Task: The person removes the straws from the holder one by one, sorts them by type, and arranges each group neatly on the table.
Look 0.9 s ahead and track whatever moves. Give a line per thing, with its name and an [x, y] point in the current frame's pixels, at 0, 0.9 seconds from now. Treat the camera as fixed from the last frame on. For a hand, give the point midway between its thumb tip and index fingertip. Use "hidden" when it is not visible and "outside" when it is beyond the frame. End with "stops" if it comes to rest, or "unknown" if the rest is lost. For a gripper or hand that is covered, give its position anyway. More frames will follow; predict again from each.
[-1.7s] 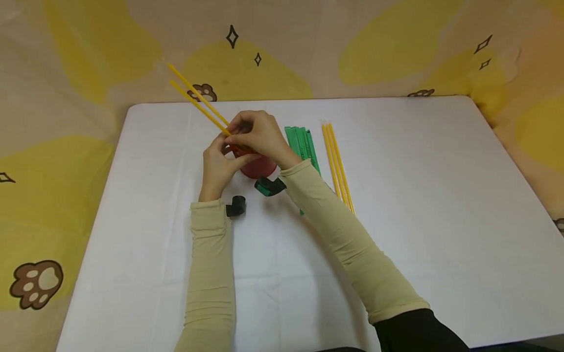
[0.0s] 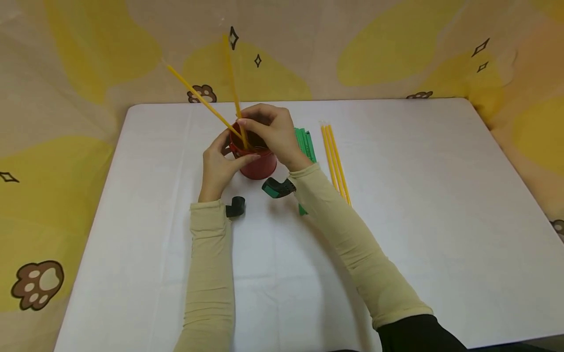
yellow wrapped straw: [236, 94] [290, 67]
right hand: [236, 118] [276, 89]

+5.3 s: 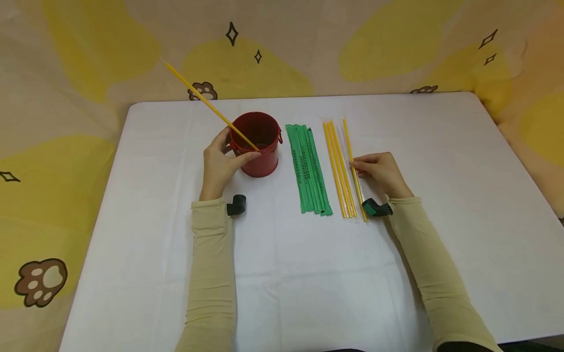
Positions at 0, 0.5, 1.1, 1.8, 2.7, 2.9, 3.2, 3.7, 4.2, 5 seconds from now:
right hand: [350, 163] [349, 163] [349, 164] [349, 162] [294, 141] [275, 138] [258, 134] [235, 126] [226, 123] [225, 137]

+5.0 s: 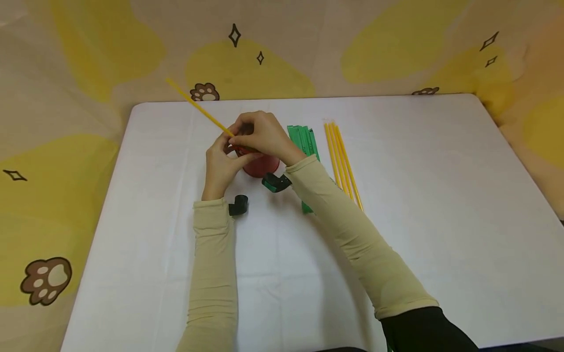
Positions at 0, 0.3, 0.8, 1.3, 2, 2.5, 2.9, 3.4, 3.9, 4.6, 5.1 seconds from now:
yellow wrapped straw: [210, 116] [210, 115] [224, 103] [256, 85] [300, 69] [329, 69] [349, 81] [382, 103] [389, 137] [369, 160] [360, 169]
right hand: [227, 137] [229, 139] [234, 134] [253, 120] [281, 100] [309, 92] [330, 105] [364, 133] [379, 157] [364, 163] [356, 165]

